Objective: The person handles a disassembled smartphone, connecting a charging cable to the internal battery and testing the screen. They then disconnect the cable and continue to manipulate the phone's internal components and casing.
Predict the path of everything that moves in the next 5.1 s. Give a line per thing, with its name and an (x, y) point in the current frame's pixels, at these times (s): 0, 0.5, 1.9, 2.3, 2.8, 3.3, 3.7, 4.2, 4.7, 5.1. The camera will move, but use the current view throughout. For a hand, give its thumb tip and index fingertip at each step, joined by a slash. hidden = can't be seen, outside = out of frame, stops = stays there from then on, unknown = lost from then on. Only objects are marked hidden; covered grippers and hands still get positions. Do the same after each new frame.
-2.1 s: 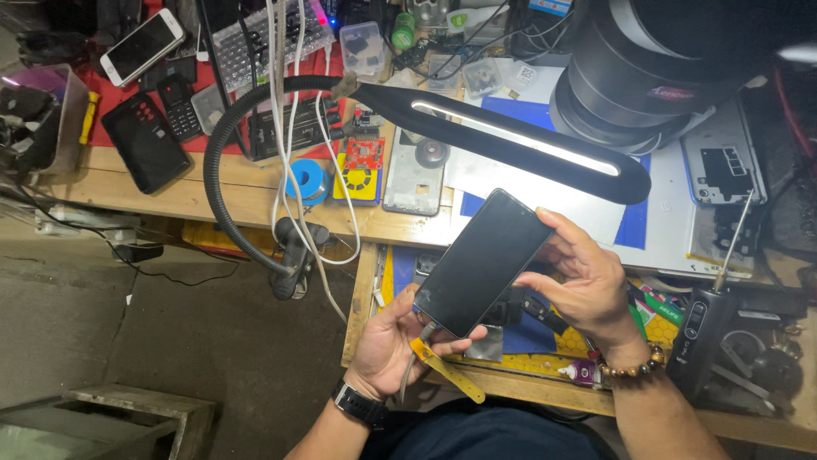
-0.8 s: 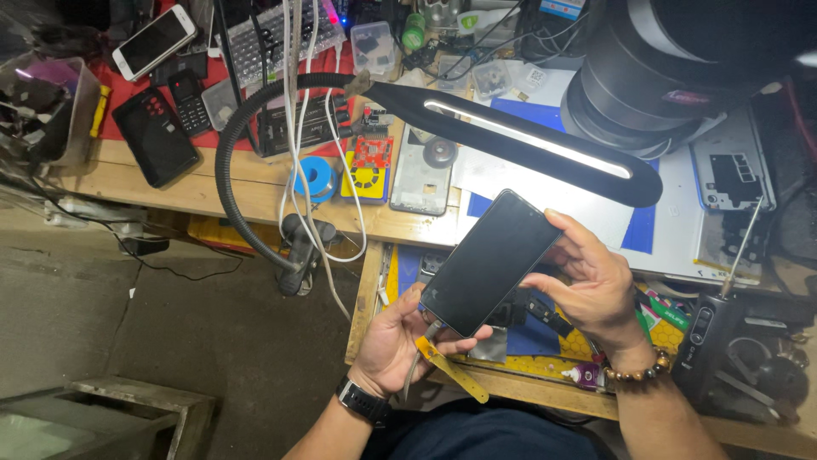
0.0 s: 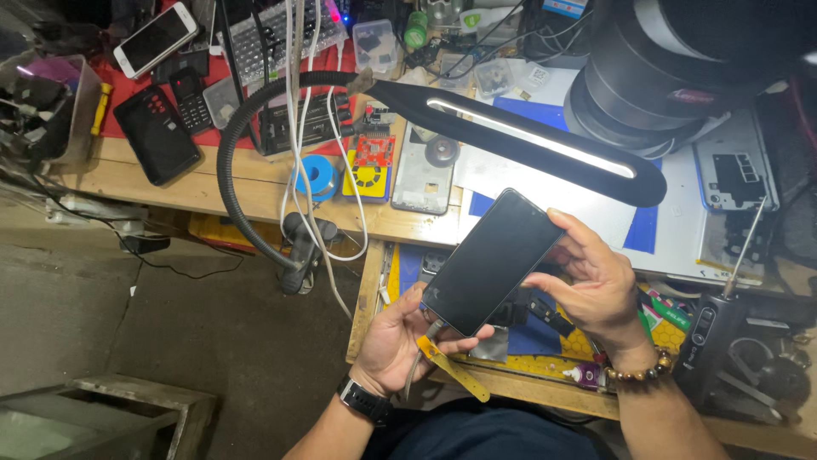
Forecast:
black smartphone with open back: (492, 262) (490, 262) (489, 263) (490, 263) (488, 262) (490, 262) (499, 270) (541, 297) (535, 303) (546, 304)
grey charging cable with yellow tie: (423, 348) (422, 347) (422, 345) (422, 345) (422, 345) (429, 352) (466, 370) hidden hidden hidden
left hand: (416, 285)/(460, 284) (415, 283)/(460, 282) (414, 283)/(462, 284) (413, 283)/(457, 279) (414, 284)/(458, 281) (418, 297)/(441, 301) (452, 337)/(459, 322) (518, 382)/(519, 357) (522, 380)/(525, 362) (522, 382)/(523, 351)
right hand: (529, 278)/(548, 212) (527, 278)/(547, 211) (526, 280)/(545, 213) (526, 281)/(546, 213) (526, 281)/(546, 214) (527, 286)/(544, 205) (568, 279)/(551, 220) (580, 292)/(533, 256) (550, 283)/(525, 270) (567, 279)/(547, 270)

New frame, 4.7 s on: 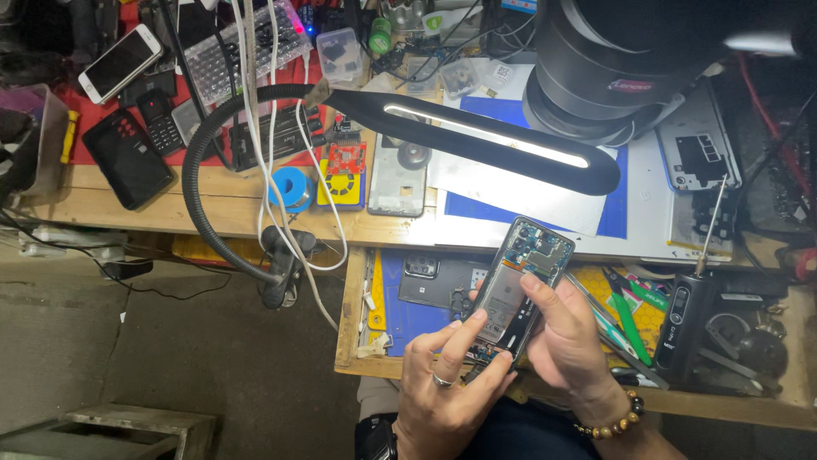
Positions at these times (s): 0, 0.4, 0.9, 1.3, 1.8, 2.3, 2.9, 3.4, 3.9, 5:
black smartphone with open back: (513, 296) (525, 296) (525, 302) (525, 306) (522, 305) (524, 308) (524, 308) (524, 311) (522, 309) (488, 294)
grey charging cable with yellow tie: hidden hidden (518, 405) (516, 409) (515, 409) (515, 410) (519, 405) (517, 407) (512, 410) (495, 402)
left hand: (507, 374)/(507, 356) (507, 375)/(504, 345) (506, 376)/(499, 341) (502, 379)/(495, 343) (500, 380)/(491, 339) (500, 380)/(493, 339) (508, 383)/(475, 315) (517, 400)/(482, 296) (529, 386)/(477, 285) (498, 345)/(442, 273)
right hand: (527, 276)/(502, 264) (544, 270)/(524, 262) (544, 272)/(535, 260) (539, 271)/(531, 262) (533, 277)/(528, 265) (534, 279)/(530, 268) (531, 279)/(531, 266) (535, 279)/(530, 264) (526, 280)/(522, 266) (529, 284)/(508, 263)

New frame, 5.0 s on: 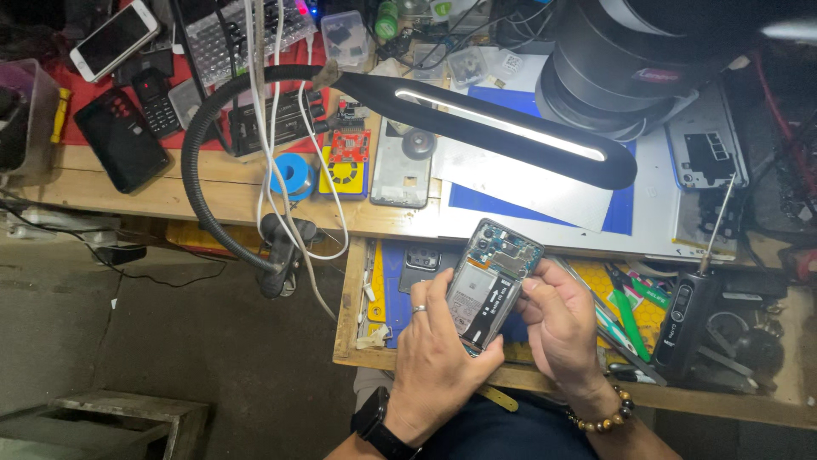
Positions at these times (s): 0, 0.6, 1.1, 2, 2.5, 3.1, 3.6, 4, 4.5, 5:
black smartphone with open back: (490, 289) (495, 291) (490, 288) (489, 286) (490, 291) (492, 292) (495, 293) (487, 285) (484, 287) (478, 310)
grey charging cable with yellow tie: (495, 396) (495, 398) (493, 397) (493, 395) (495, 397) (497, 398) (499, 398) (490, 396) (446, 400) (400, 404)
left hand: (500, 339)/(445, 266) (498, 341)/(446, 271) (498, 338)/(446, 268) (497, 336)/(446, 267) (499, 339)/(447, 269) (502, 342)/(448, 271) (504, 344)/(451, 274) (502, 333)/(445, 267) (498, 344)/(458, 275) (459, 327)/(490, 331)
right hand: (531, 279)/(511, 258) (517, 282)/(512, 263) (517, 277)/(511, 259) (519, 278)/(510, 260) (519, 279)/(511, 261) (515, 277)/(509, 260) (510, 276)/(507, 254) (509, 274)/(505, 261) (522, 287)/(514, 235) (548, 272)/(505, 240)

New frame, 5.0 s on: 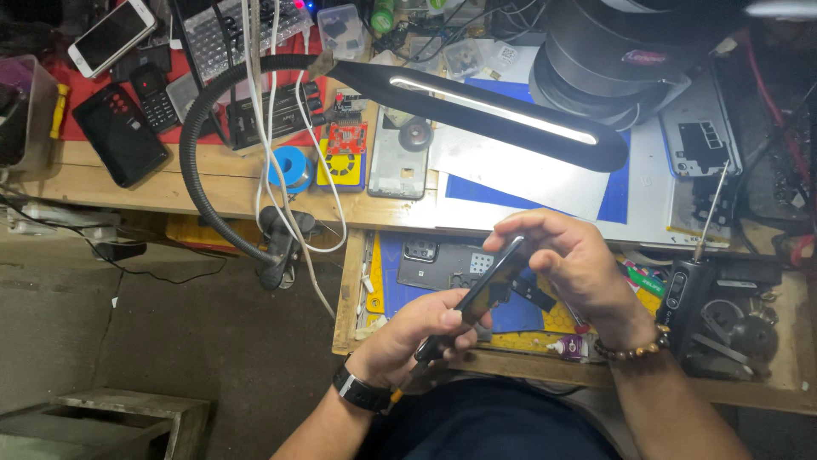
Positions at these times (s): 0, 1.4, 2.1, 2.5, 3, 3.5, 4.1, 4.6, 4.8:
black smartphone with open back: (475, 298) (481, 275) (491, 251) (486, 249) (474, 243) (469, 246) stops
grey charging cable with yellow tie: (398, 391) hidden (454, 363) hidden hidden hidden hidden hidden hidden
left hand: (456, 315)/(487, 319) (487, 318)/(456, 268) (480, 308)/(456, 240) (481, 306)/(446, 237) (474, 299)/(437, 233) (478, 296)/(453, 252) (479, 299)/(453, 266) stops
right hand: (543, 259)/(502, 229) (539, 269)/(526, 241) (522, 255)/(502, 231) (517, 253)/(495, 233) (493, 303)/(483, 268) stops

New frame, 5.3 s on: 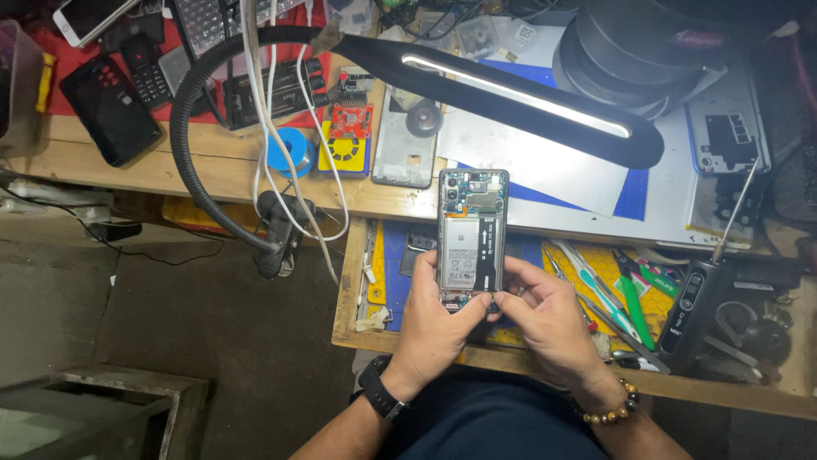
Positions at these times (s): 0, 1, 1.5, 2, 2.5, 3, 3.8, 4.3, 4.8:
black smartphone with open back: (472, 243) (476, 238) (477, 239) (474, 241) (467, 237) (411, 201) (363, 136) (328, 89) (320, 81)
grey charging cable with yellow tie: hidden (469, 337) hidden hidden hidden (396, 321) (356, 266) (339, 202) (331, 192)
left hand: (485, 294)/(457, 256) (469, 294)/(463, 256) (489, 295)/(465, 256) (486, 294)/(462, 258) (475, 296)/(448, 248) (407, 338)/(403, 266) (365, 328)/(338, 268) (371, 313)/(307, 243) (355, 303)/(334, 271)
right hand: (495, 295)/(485, 262) (502, 294)/(492, 259) (500, 294)/(491, 263) (493, 298)/(484, 266) (491, 297)/(478, 273) (443, 245)/(427, 233) (399, 174)/(388, 169) (363, 102)/(353, 110) (349, 77)/(355, 70)

